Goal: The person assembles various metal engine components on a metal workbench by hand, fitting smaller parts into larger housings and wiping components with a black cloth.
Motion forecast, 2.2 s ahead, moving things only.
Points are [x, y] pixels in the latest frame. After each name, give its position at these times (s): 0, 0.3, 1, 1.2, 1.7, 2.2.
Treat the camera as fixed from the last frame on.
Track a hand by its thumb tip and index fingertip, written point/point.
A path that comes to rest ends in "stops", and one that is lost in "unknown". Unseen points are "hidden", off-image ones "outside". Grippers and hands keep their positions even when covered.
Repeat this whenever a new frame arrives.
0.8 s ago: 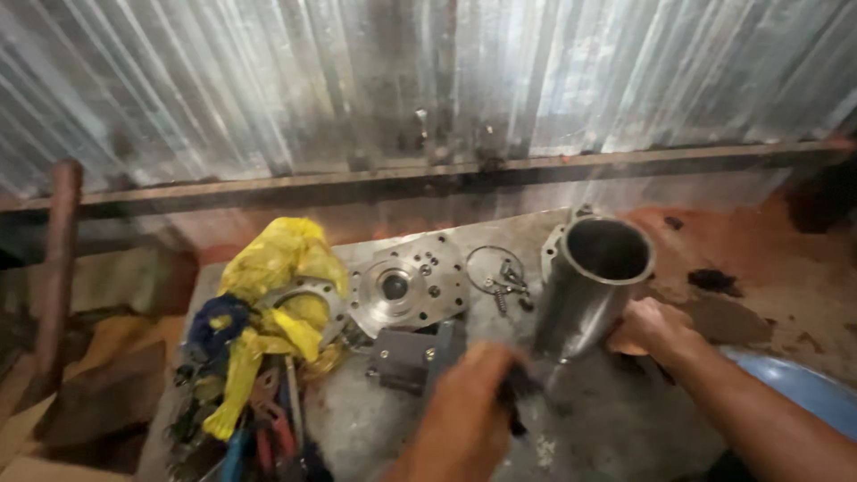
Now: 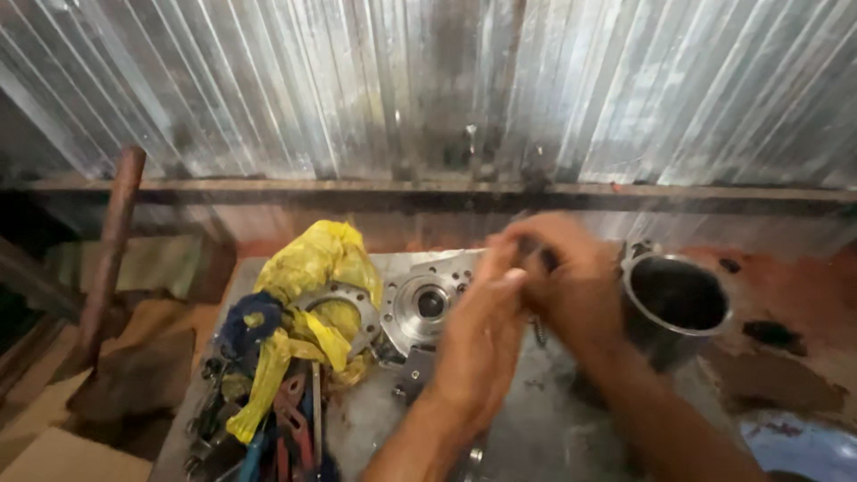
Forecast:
black cloth: [537, 254] [482, 226] [479, 274] [478, 287] hidden hidden
left hand: [494, 267]/[511, 230] [437, 236]/[500, 203] [508, 275]/[535, 250] [445, 251]/[477, 277] [511, 286]/[499, 266] [506, 279]/[566, 275]
right hand: [508, 264]/[516, 228] [501, 314]/[476, 280] [510, 327]/[526, 261] [485, 387]/[472, 293] [508, 366]/[504, 283] [554, 285]/[542, 232]

